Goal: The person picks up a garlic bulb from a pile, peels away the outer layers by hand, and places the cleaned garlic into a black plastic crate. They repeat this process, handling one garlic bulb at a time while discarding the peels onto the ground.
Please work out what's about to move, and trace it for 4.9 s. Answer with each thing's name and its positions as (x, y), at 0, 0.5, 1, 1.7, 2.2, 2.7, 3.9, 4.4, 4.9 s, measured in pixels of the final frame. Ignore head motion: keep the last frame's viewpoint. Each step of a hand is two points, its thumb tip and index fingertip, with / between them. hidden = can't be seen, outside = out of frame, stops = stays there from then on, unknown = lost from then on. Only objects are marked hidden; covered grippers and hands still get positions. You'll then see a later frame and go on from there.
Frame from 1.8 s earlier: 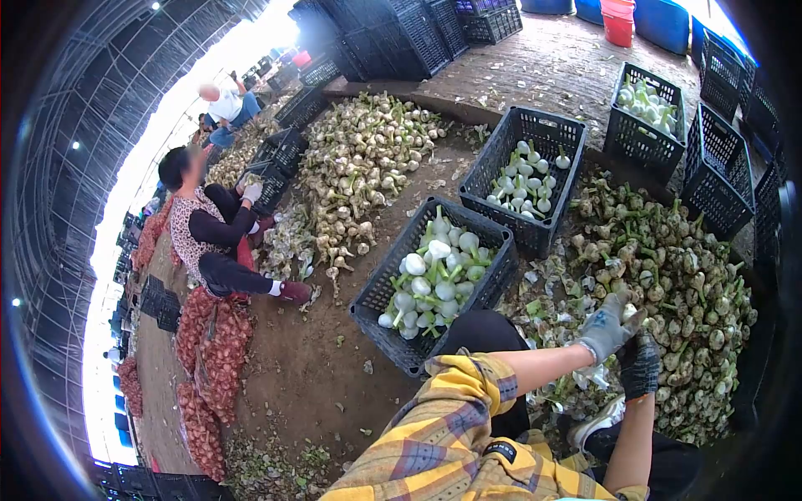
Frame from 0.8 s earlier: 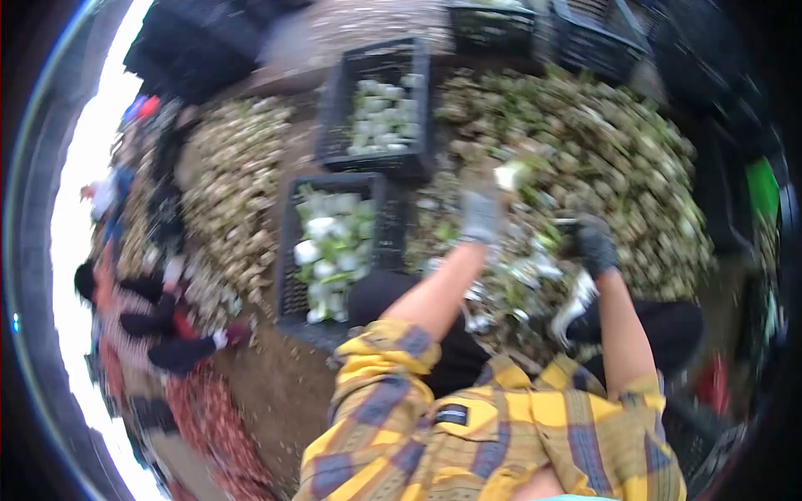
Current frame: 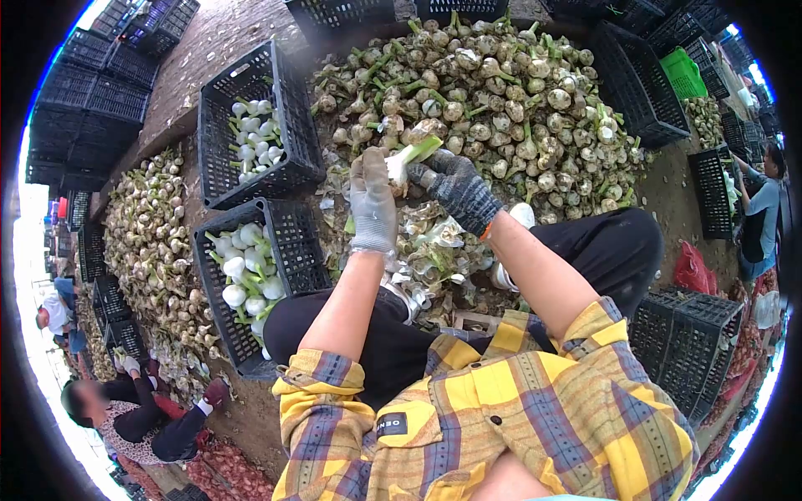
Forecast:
garlic bulb with green stalk: (401, 164) (409, 168) (421, 179) (417, 181) (389, 184) (414, 206) (414, 200) (418, 194) (421, 202)
small knife: (420, 174) (434, 173) hidden hidden (445, 210) (421, 194) (436, 202) (437, 199) (437, 206)
left hand: (370, 152)/(385, 156) (408, 155)/(399, 158) (416, 170)/(422, 175) (423, 179)/(412, 165) (360, 156)/(386, 160) (398, 164)/(418, 170) (392, 164)/(417, 174) (402, 166)/(411, 165) (419, 175)/(419, 165)
right hand: (414, 172)/(407, 167) (429, 168)/(429, 167) (433, 171)/(434, 168) (441, 173)/(436, 174) (448, 208)/(443, 202) (420, 194)/(417, 205) (432, 194)/(421, 197) (431, 198)/(419, 194) (436, 205)/(431, 210)

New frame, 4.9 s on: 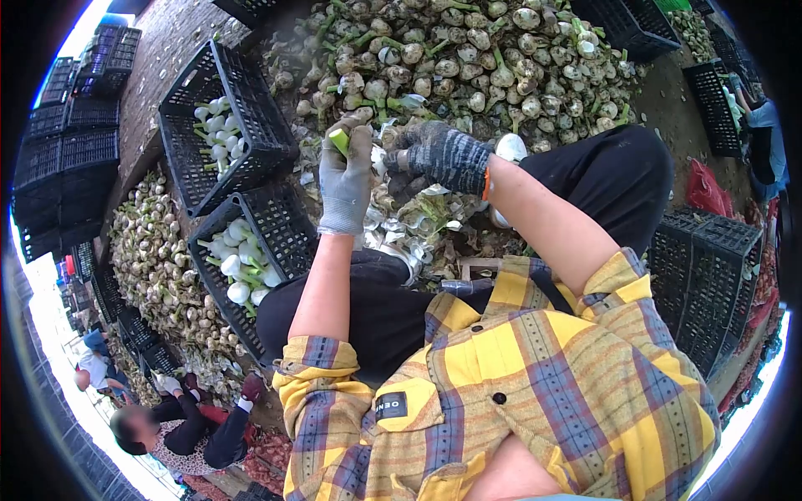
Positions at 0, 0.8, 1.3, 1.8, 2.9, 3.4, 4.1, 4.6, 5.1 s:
garlic bulb with green stalk: (372, 159) (357, 147) (360, 155) (359, 159) (357, 157) (363, 157) (364, 160) (357, 160) (206, 265)
small knife: (392, 159) (380, 142) (380, 149) (381, 156) (399, 157) (406, 150) (392, 155) (405, 149) hidden
left hand: (362, 131)/(363, 120) (328, 128)/(342, 126) (333, 128)/(355, 127) (328, 132)/(360, 131) (319, 131)/(358, 133) (326, 129)/(365, 134) (329, 130)/(368, 136) (330, 143)/(362, 142) (195, 272)/(210, 245)
right hand: (390, 159)/(388, 165) (369, 133)/(364, 148) (367, 170)/(356, 154) (386, 158)/(369, 144) (390, 151)/(391, 161) (388, 142)/(395, 147) (379, 153)/(368, 154) (403, 149)/(399, 138) (424, 160)/(425, 153)

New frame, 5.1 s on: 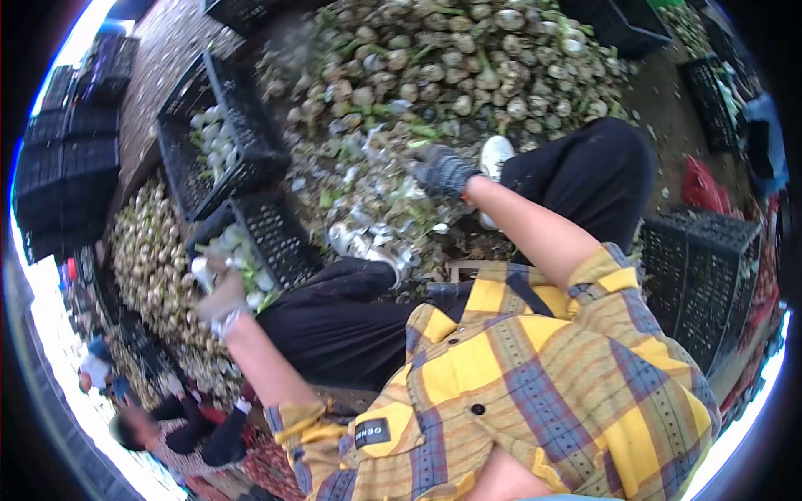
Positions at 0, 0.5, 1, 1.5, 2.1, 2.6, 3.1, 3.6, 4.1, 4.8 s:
garlic bulb with green stalk: (203, 269) (217, 280) stops
garlic bulb with thick green stalk: hidden hidden (452, 40) (334, 149) (343, 155) (341, 160) (347, 152) (339, 157) (336, 158) (340, 171)
left hand: (189, 275)/(203, 249) (303, 132)/(327, 121) (322, 131)/(344, 125) (303, 138)/(316, 129) (319, 150)/(317, 131) (309, 141)/(335, 136) (323, 144)/(343, 146) (332, 149)/(348, 149) (326, 148)/(342, 148) (302, 145)/(334, 148)
right hand: (403, 166)/(406, 158) (456, 59)/(466, 47) (445, 49)/(464, 32) (350, 153)/(352, 147) (346, 148)/(348, 157) (354, 153)/(360, 150) (365, 140)/(365, 135) (368, 141)/(368, 141) (367, 146)/(365, 136) (345, 158)/(360, 165)

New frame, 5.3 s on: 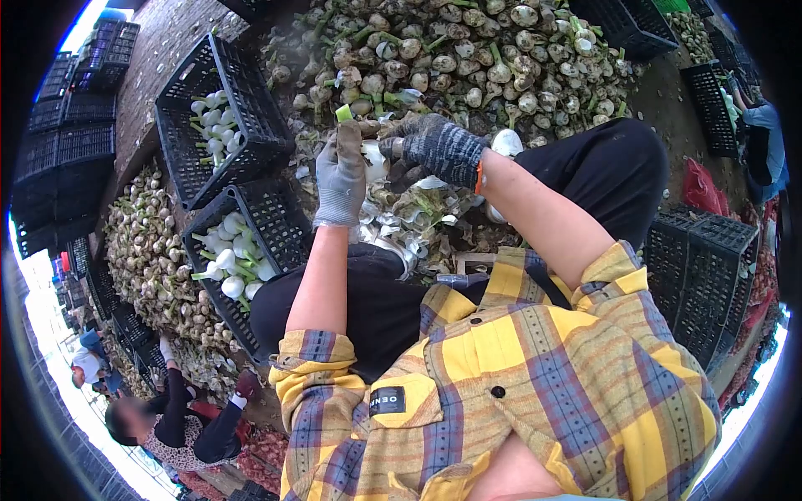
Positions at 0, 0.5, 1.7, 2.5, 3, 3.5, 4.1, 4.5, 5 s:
garlic bulb with thick green stalk: (371, 160) (378, 153) (372, 149) (367, 152) (350, 159) (205, 286) hidden hidden hidden
small knife: (390, 148) (394, 154) (395, 153) (391, 142) (375, 159) hidden hidden hidden (400, 119)
left hand: (345, 127)/(371, 133) (367, 130)/(367, 127) (346, 125)/(357, 127) (339, 129)/(355, 130) (336, 139)/(344, 130) (205, 282)/(195, 266) (309, 100)/(317, 92) (371, 104)/(376, 103) (377, 102)/(375, 97)
right hand: (385, 150)/(379, 154) (389, 154)/(392, 154) (389, 148)/(386, 146) (397, 132)/(396, 128) (376, 169)/(369, 154) (428, 195)/(426, 182) (512, 66)/(520, 53) (520, 62)/(521, 53) (389, 114)/(382, 93)

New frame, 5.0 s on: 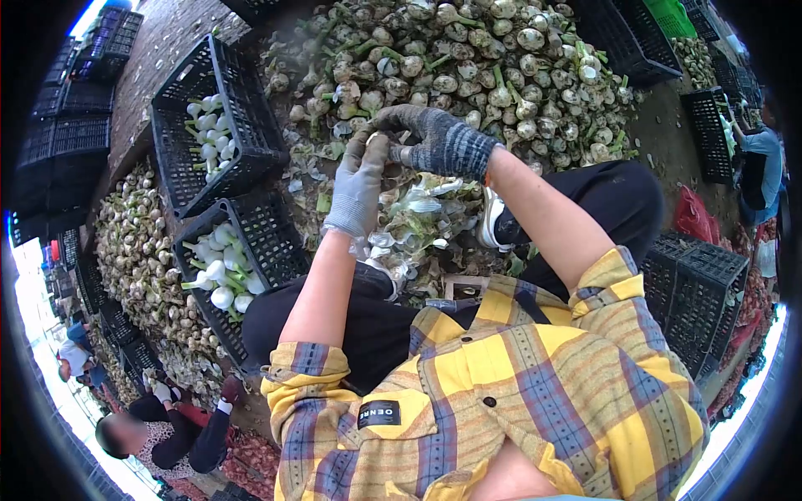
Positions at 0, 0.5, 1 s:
dirty garlic bulb: (380, 144) (369, 158) (369, 159)
small knife: (400, 153) (381, 155) (386, 162)
left hand: (377, 135)/(375, 126) (345, 142)/(359, 134) (341, 142)/(359, 140)
right hand: (389, 148)/(382, 124) (376, 153)/(368, 150) (381, 163)/(376, 154)

